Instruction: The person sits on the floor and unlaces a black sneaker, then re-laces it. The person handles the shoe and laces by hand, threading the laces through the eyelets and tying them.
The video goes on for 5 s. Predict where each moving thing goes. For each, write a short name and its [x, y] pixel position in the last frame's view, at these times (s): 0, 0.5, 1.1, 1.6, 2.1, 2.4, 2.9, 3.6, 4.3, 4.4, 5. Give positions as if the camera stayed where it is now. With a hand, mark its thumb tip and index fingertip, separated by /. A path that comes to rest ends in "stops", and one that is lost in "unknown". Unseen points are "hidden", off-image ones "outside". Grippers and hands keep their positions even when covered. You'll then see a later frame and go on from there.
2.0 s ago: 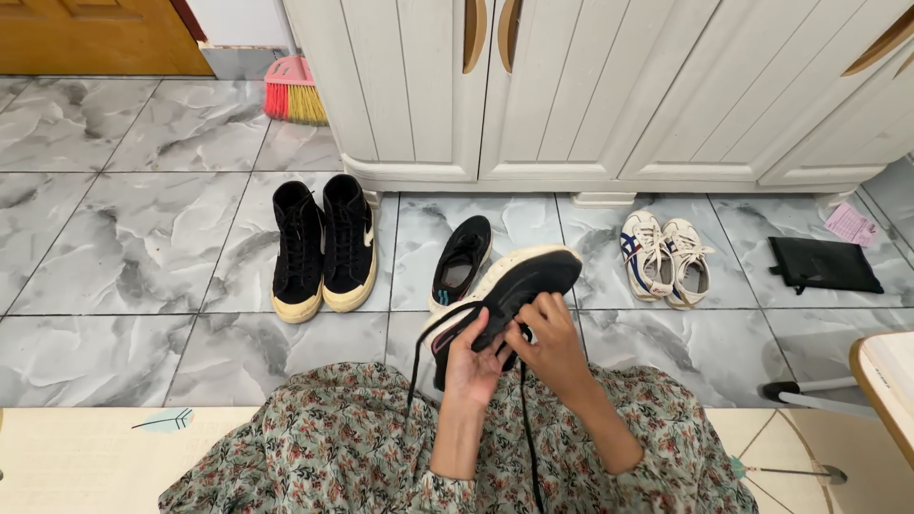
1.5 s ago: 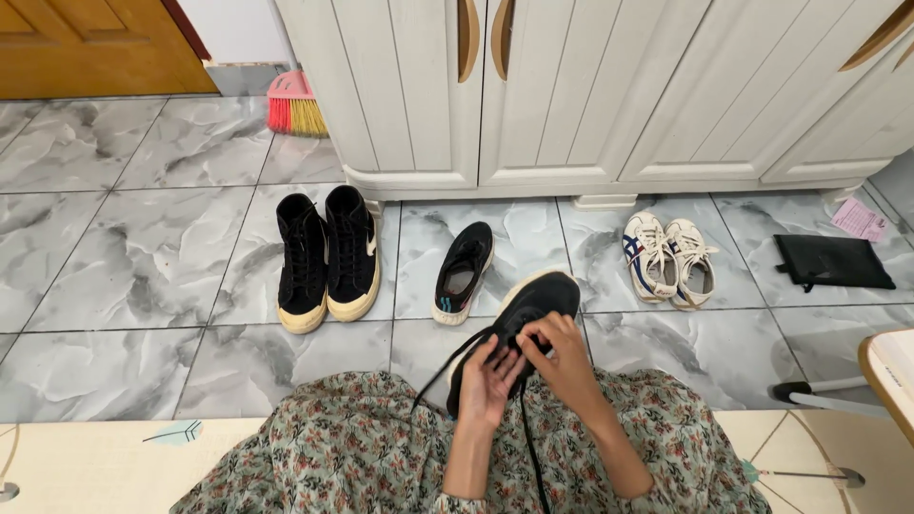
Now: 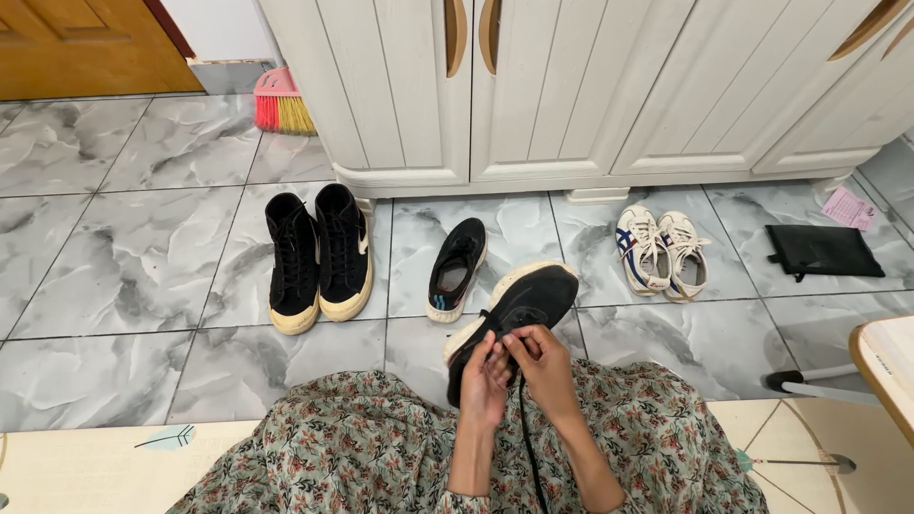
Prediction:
black sneaker with white sole: [514, 320] [506, 318] [485, 309] [506, 308] [517, 305] [522, 311] [526, 305] [454, 285] [505, 310] [511, 321] [509, 324]
black shoelace: [518, 371] [513, 369] [505, 363] [509, 354] [522, 358] [524, 361] [529, 356] [488, 351] [503, 359] [511, 364] [517, 383]
left hand: [486, 333]/[492, 346] [483, 328]/[493, 342] [451, 316]/[466, 332] [477, 322]/[492, 336] [482, 321]/[495, 342] [484, 321]/[501, 345] [490, 318]/[503, 347] [412, 300]/[432, 323] [458, 320]/[475, 344] [473, 327]/[486, 350] [499, 336]/[501, 362]
right hand: [509, 338]/[513, 339] [515, 355]/[520, 343] [516, 389]/[525, 383] [505, 331]/[511, 315] [517, 330]/[522, 314] [520, 334]/[523, 320] [519, 331]/[527, 318] [512, 380]/[520, 364] [497, 369]/[510, 366] [506, 365]/[517, 362] [527, 348]/[529, 332]

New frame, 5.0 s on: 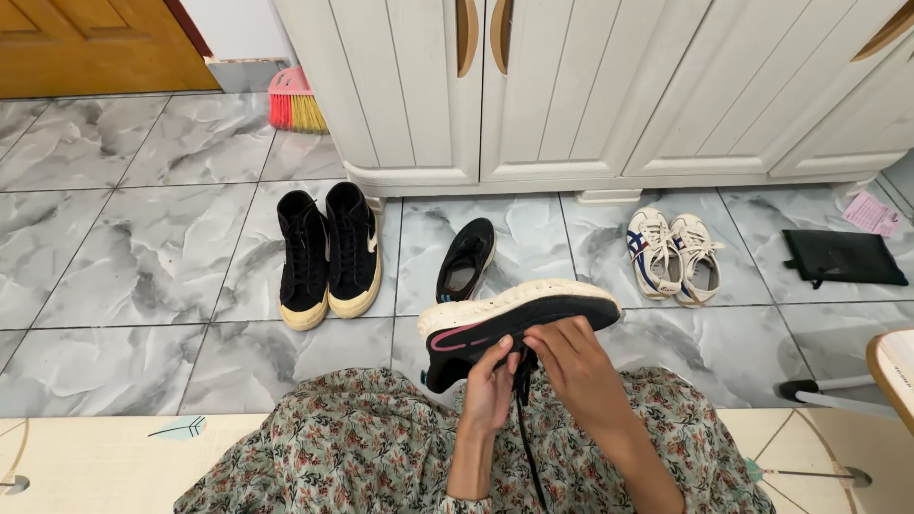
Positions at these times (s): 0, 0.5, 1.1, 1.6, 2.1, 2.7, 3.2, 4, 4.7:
black sneaker with white sole: [514, 324] [504, 342] [521, 346] [531, 344] [538, 387] [518, 394] [527, 399] [528, 373] [525, 368]
black shoelace: [521, 383] [519, 397] [520, 410] [528, 416] [532, 450] [530, 442] [523, 440] [501, 319] [524, 378]
left hand: [504, 336]/[506, 363] [529, 344]/[529, 369] [528, 363]/[532, 364] [534, 367]/[541, 368] [541, 392]/[544, 378] [536, 392]/[527, 388] [533, 382]/[526, 381] [476, 274]/[486, 279] [509, 370]/[516, 364]
right hand: [531, 348]/[534, 333] [537, 339]/[545, 347] [546, 368]/[549, 358] [568, 373]/[558, 353] [543, 368]/[552, 376] [541, 377]/[541, 390] [523, 358]/[534, 369] [548, 348]/[537, 330] [539, 367]/[537, 357]

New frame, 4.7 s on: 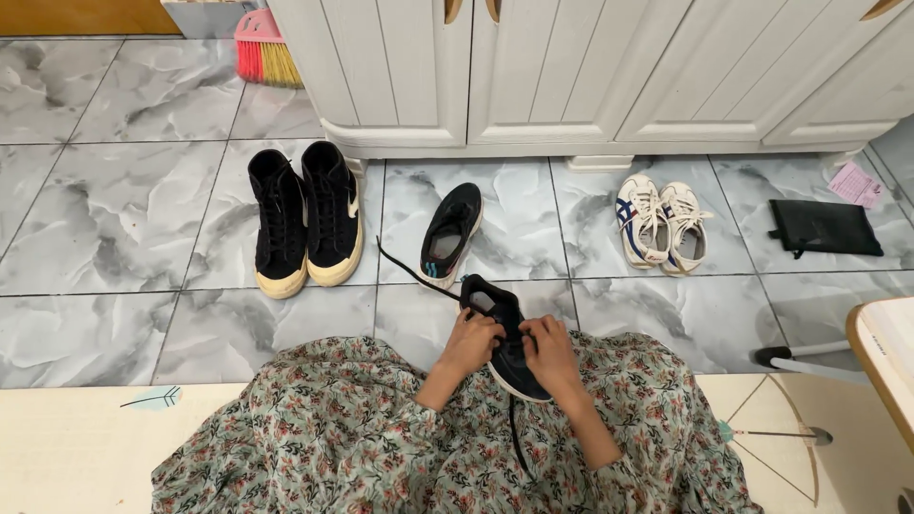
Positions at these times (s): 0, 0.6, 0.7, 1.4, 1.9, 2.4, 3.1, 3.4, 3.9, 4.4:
black sneaker with white sole: [508, 340] [510, 327] [509, 329] [513, 316] [513, 316] [517, 329] [528, 347] [497, 316] [495, 317] [500, 308]
black shoelace: [507, 350] [511, 343] [509, 340] [505, 337] [556, 294] [550, 292] [514, 330] [498, 307] [479, 298] [485, 294]
left hand: [492, 342]/[499, 335] [498, 327]/[502, 325] [498, 324]/[501, 323] [497, 321]/[505, 316] [487, 331]/[500, 326] [486, 332]/[500, 324] [503, 334]/[506, 332] [492, 319]/[495, 318] [489, 316]/[490, 311] [503, 315]/[506, 310]
right hand: [522, 339]/[521, 329] [534, 314]/[533, 312] [523, 326]/[521, 314] [521, 332]/[515, 315] [590, 269]/[590, 272] [576, 274]/[570, 267] [521, 324]/[514, 323] [504, 305]/[501, 300] [502, 326]/[507, 311] [516, 309]/[524, 316]

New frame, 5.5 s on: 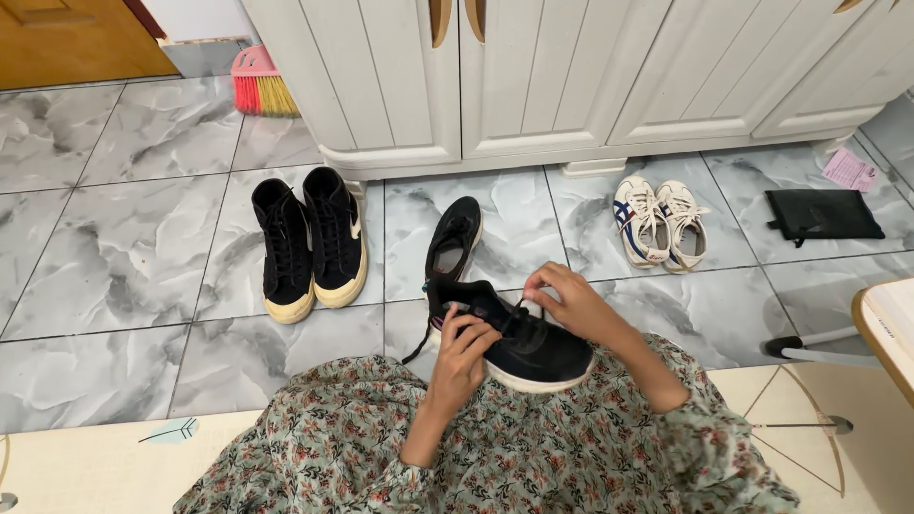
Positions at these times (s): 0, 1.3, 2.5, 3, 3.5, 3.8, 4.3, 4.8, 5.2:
black sneaker with white sole: [513, 337] [509, 323] [498, 330] [478, 295] [464, 287] [462, 296] [469, 300] [468, 304] [463, 315]
black shoelace: [520, 314] [516, 322] [492, 340] [504, 318] [503, 358] [502, 361] [505, 360] [511, 365] [504, 367]
left hand: [485, 345]/[497, 332] [490, 379]/[504, 356] [491, 315]/[505, 314] [462, 297]/[473, 292] [451, 296]/[458, 285] [462, 301]/[471, 297] [468, 308]/[468, 306] [469, 302]/[480, 314] [482, 314]/[489, 330]
right hand: [525, 292]/[530, 287] [520, 293]/[522, 295] [527, 321]/[517, 305] [518, 371]/[527, 360] [496, 313]/[500, 296] [501, 298]/[488, 278] [501, 300]/[495, 286] [500, 295]/[501, 281] [504, 316]/[511, 304]

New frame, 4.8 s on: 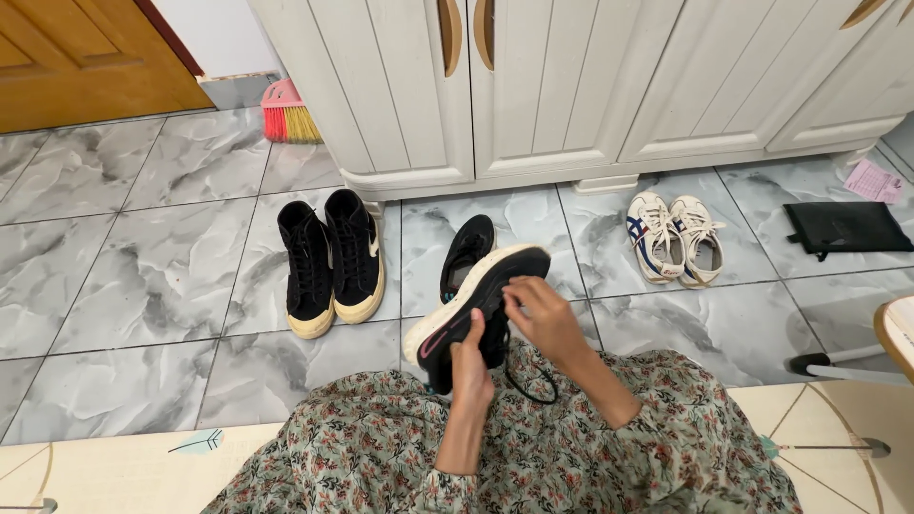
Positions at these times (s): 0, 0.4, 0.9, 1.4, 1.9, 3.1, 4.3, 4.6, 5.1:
black sneaker with white sole: [476, 310] [470, 322] [477, 331] [489, 362] [491, 356] [492, 359] [483, 316] [487, 307] [493, 319]
black shoelace: [517, 368] [511, 373] [520, 371] [508, 365] [509, 365] [509, 367] [518, 352] [521, 345] [525, 346]
left hand: [477, 309]/[488, 321] [489, 320]/[497, 337] [503, 331]/[497, 359] [499, 348]/[492, 348] [502, 331]/[487, 343] [502, 332]/[495, 346] [505, 311]/[495, 312] [507, 309]/[504, 303] [510, 328]/[509, 338]
right hand: [505, 300]/[506, 287] [511, 322]/[517, 310] [522, 324]/[526, 308] [513, 343]/[515, 335] [514, 339]/[514, 335] [521, 339]/[509, 327] [538, 288]/[534, 297] [513, 306]/[538, 316] [533, 301]/[532, 313]

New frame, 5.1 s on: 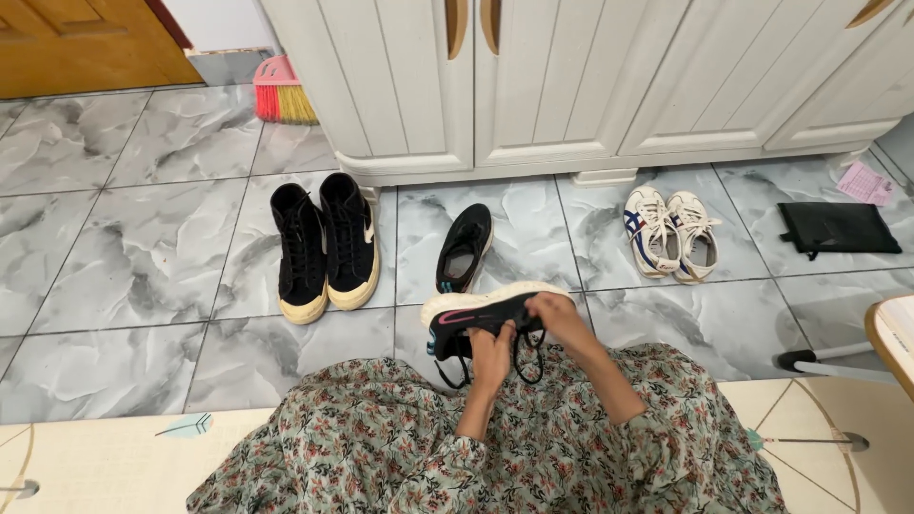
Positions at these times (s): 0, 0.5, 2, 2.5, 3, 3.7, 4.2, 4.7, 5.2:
black sneaker with white sole: [494, 316] [473, 299] [483, 349] [497, 352] [499, 351] [499, 343] [495, 352] stops
black shoelace: [526, 343] [521, 314] [495, 356] [512, 356] [516, 353] [517, 345] [512, 356] [510, 353] [519, 355]
left hand: [511, 325]/[510, 335] [493, 308]/[489, 305] [496, 332]/[487, 335] [505, 353]/[507, 348] [508, 344]/[509, 341] [507, 342]/[508, 344] [514, 335]/[499, 346] [507, 330]/[495, 340] [513, 334]/[500, 349]
right hand: [535, 298]/[534, 311] [534, 303]/[557, 319] [517, 345]/[503, 339] [522, 345]/[521, 339] [527, 341]/[524, 332] [526, 337]/[524, 335] [531, 351]/[525, 343] [522, 344]/[516, 331] [531, 324]/[539, 341]

